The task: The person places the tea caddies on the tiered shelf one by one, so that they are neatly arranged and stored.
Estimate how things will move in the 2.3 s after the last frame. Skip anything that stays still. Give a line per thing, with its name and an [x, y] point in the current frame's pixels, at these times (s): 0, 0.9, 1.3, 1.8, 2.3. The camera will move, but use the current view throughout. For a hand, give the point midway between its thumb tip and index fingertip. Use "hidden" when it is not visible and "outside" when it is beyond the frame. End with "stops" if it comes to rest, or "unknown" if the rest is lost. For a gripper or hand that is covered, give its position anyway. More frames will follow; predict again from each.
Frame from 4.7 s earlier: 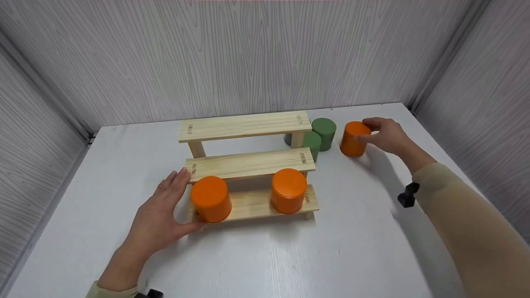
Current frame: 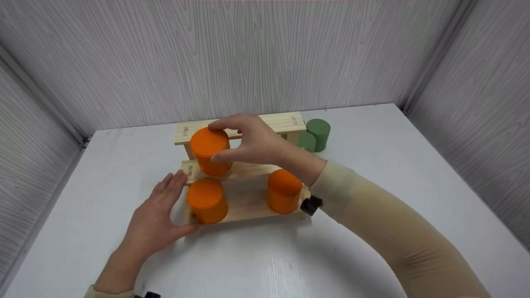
right hand: [207, 139] [200, 144] [199, 145] [199, 146] [205, 136]

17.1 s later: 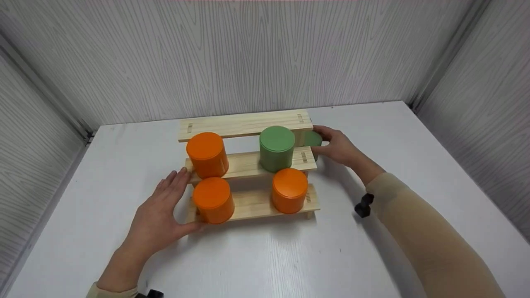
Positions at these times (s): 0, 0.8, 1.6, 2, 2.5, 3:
green tea caddy: [312, 144] [316, 148] [326, 153] [331, 155] [337, 143] [345, 122]
right hand: [305, 133] [311, 138] [322, 142] [327, 142] [334, 129] [342, 107]

